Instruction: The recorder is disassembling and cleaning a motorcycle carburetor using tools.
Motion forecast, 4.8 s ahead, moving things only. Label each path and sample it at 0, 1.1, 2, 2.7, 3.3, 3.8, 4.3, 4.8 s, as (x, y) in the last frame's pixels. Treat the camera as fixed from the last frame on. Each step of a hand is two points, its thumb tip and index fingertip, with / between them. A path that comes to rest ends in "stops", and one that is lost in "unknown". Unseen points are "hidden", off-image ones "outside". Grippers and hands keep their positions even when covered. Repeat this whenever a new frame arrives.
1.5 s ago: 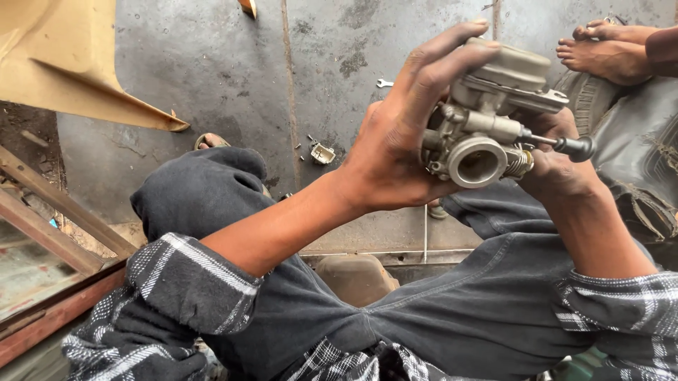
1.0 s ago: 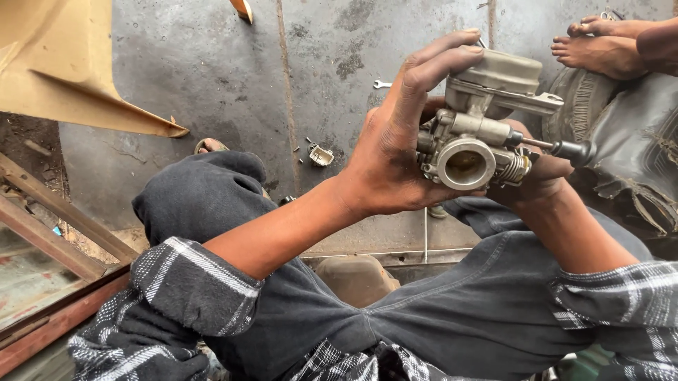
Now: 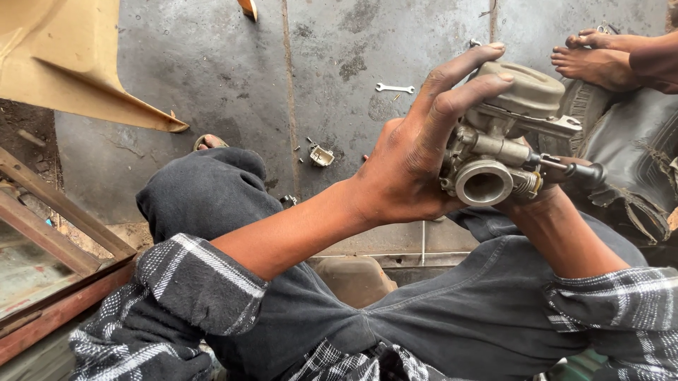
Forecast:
grey metal motorcycle carburetor: (505, 131) (509, 125) (500, 133) (461, 88) (443, 66) (449, 99) (463, 98) (455, 81)
left hand: (501, 196)/(489, 89) (500, 188)/(488, 80) (505, 190)/(486, 68) (474, 140)/(395, 50) (404, 68)/(431, 60) (404, 108)/(425, 72) (433, 124)/(437, 90) (450, 136)/(428, 77)
right hand: (520, 131)/(470, 119) (540, 93)/(493, 81) (557, 156)/(473, 114) (467, 128)/(486, 99) (455, 159)/(519, 93) (558, 164)/(605, 89) (467, 175)/(498, 133) (436, 153)/(482, 73)

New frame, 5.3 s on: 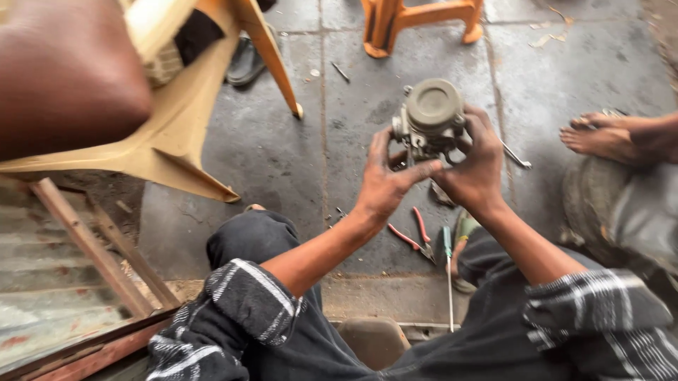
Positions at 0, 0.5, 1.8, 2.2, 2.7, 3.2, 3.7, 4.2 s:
grey metal motorcycle carburetor: (431, 122) (427, 124) (437, 165) (445, 177) (453, 178) (456, 179) (456, 181) (461, 186)
left hand: (437, 168)/(407, 126) (432, 166)/(408, 127) (421, 145)/(436, 135) (433, 158)/(445, 146) (446, 177)/(440, 148) (452, 179)/(443, 148) (453, 177)/(444, 147) (451, 181)/(444, 154)
right hand: (417, 157)/(445, 120) (412, 157)/(443, 115) (454, 217)/(479, 133) (473, 219)/(480, 142) (480, 196)/(492, 146) (476, 188)/(496, 148) (485, 200)/(503, 153) (489, 191)/(502, 154)

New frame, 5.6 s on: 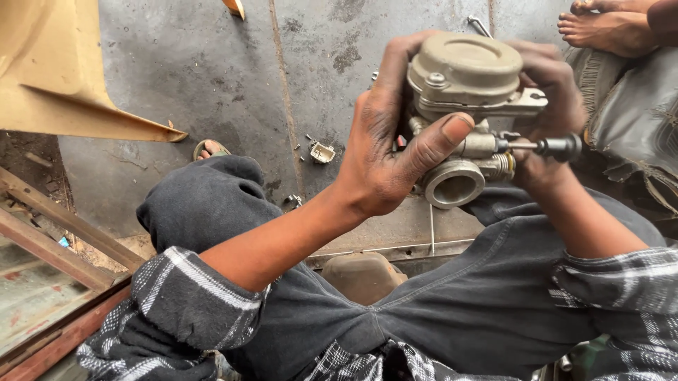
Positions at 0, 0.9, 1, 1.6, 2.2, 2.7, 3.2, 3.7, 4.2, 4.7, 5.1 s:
grey metal motorcycle carburetor: (466, 114) (434, 122) (432, 125) (432, 122) (433, 122) (450, 123) (438, 107) (435, 123) (429, 110) (448, 86) (422, 68)
left hand: (461, 126)/(443, 57) (411, 100)/(412, 87) (410, 102)/(413, 87) (425, 113)/(409, 75) (424, 105)/(409, 76) (455, 125)/(433, 60) (412, 90)/(421, 53) (421, 103)/(434, 65) (406, 78)/(430, 50) (406, 59)/(436, 39) (437, 101)/(413, 35)
right hand: (519, 153)/(527, 60) (475, 131)/(509, 99) (475, 136)/(508, 101) (474, 128)/(494, 99) (464, 128)/(474, 120) (464, 143)/(471, 94) (476, 157)/(433, 80) (474, 179)/(428, 88) (448, 180)/(430, 74) (448, 174)/(459, 50) (397, 120)/(477, 52)

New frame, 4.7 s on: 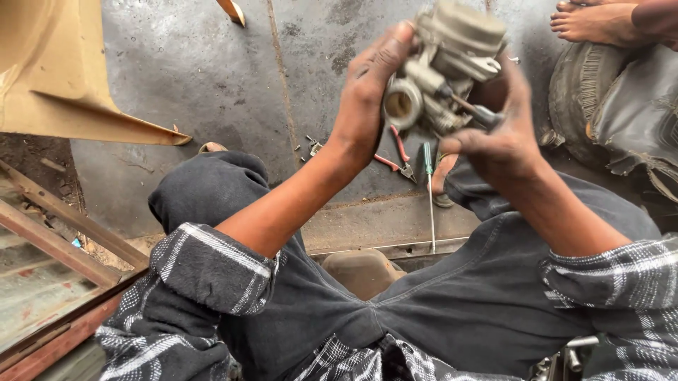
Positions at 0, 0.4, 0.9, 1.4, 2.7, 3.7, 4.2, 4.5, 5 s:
grey metal motorcycle carburetor: (443, 70) (418, 54) (446, 74) (431, 105) (422, 112) (403, 69) (412, 70) stops
left hand: (402, 46)/(431, 30) (433, 84)/(409, 27) (404, 92)/(437, 32) (411, 125)/(429, 72) (400, 124)/(419, 85) (392, 97)/(397, 45) (416, 116)/(401, 21) (410, 114)/(398, 25) (417, 111)/(395, 20)
right hand: (446, 149)/(452, 36) (397, 106)/(467, 33) (533, 93)/(497, 20) (456, 131)/(447, 49) (454, 131)/(437, 40) (434, 137)/(453, 85) (405, 126)/(441, 63) (403, 119)/(445, 79) (404, 116)/(439, 72)

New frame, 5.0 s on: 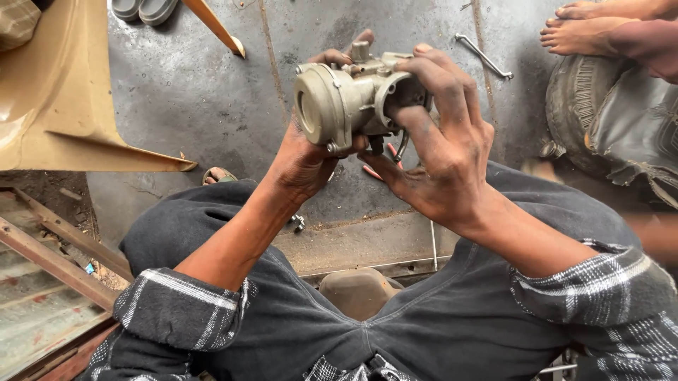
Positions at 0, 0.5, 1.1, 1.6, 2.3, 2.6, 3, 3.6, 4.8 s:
grey metal motorcycle carburetor: (356, 103) (356, 101) (357, 101) (358, 101) (357, 106) (369, 95) (377, 94) (376, 97) (362, 112)
left hand: (366, 147)/(342, 57) (363, 142)/(344, 57) (366, 149)/(348, 56) (364, 144)/(346, 58) (369, 157)/(353, 76) (389, 136)/(353, 69) (391, 131)/(356, 62) (395, 134)/(356, 71) (345, 153)/(357, 70)
right hand: (358, 150)/(386, 108) (357, 150)/(385, 98) (358, 158)/(387, 94) (360, 158)/(396, 107) (381, 185)/(395, 107) (384, 178)/(392, 88) (387, 166)/(401, 81) (401, 156)/(402, 89) (384, 206)/(379, 123)

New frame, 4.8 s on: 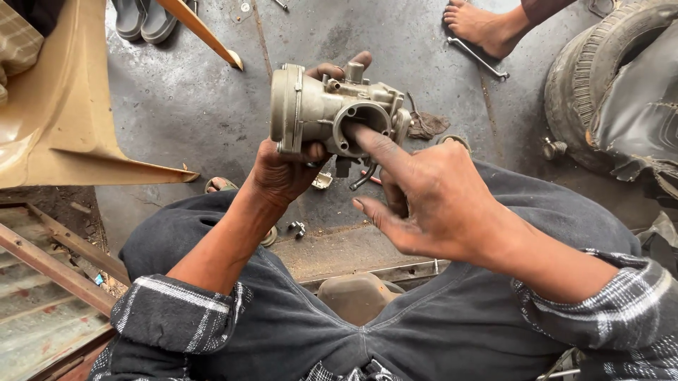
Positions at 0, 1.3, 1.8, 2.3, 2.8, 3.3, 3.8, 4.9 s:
grey metal motorcycle carburetor: (337, 114) (345, 114) (343, 112) (345, 110) (333, 103) (335, 99) (329, 95) (389, 73)
left hand: (322, 154)/(333, 75) (324, 138)/(351, 89) (328, 140)/(345, 79) (331, 135)/(341, 78) (321, 136)/(328, 62) (344, 146)/(325, 68) (331, 142)/(323, 59) (330, 134)/(344, 77)
right hand: (364, 203)/(352, 124) (387, 226)/(357, 127) (390, 209)/(366, 125) (391, 186)/(373, 128) (406, 157)/(398, 113) (375, 184)/(379, 96) (390, 164)/(385, 115) (371, 136)/(404, 51)

